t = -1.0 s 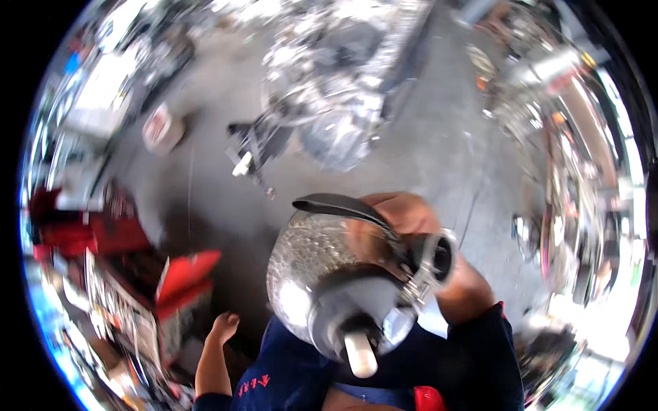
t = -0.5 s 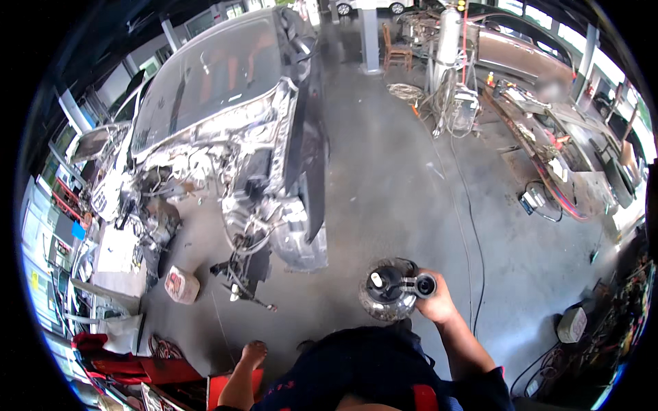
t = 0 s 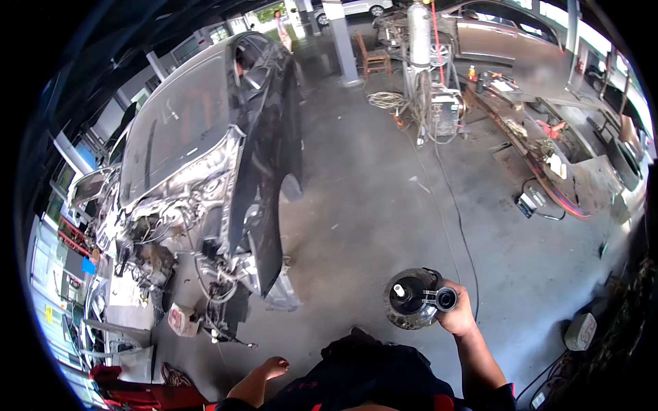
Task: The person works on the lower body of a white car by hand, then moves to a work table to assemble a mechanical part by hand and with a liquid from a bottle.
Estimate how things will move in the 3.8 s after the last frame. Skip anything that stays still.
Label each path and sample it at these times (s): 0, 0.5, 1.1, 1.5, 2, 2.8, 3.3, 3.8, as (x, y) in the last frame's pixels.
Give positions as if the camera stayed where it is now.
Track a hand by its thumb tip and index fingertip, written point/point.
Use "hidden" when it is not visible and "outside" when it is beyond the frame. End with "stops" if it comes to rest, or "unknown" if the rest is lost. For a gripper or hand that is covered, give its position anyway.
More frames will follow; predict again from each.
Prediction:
large clear water bottle with black flip lid and strap: (413, 298) (453, 192) (503, 113) (511, 78) (531, 83) (525, 120) hidden hidden
left hand: (285, 367)/(285, 369) (314, 294)/(316, 295) (378, 282)/(374, 285) (394, 171)/(391, 175) (429, 137)/(429, 140) (463, 145)/(463, 151) (472, 175)/(472, 181) (489, 275)/(488, 280)
right hand: (431, 308)/(429, 298) (478, 189)/(478, 186) (517, 111)/(517, 112) (522, 78)/(522, 84) (541, 86)/(538, 88) (529, 123)/(528, 122) (524, 142)/(527, 143) (455, 162)/(454, 165)

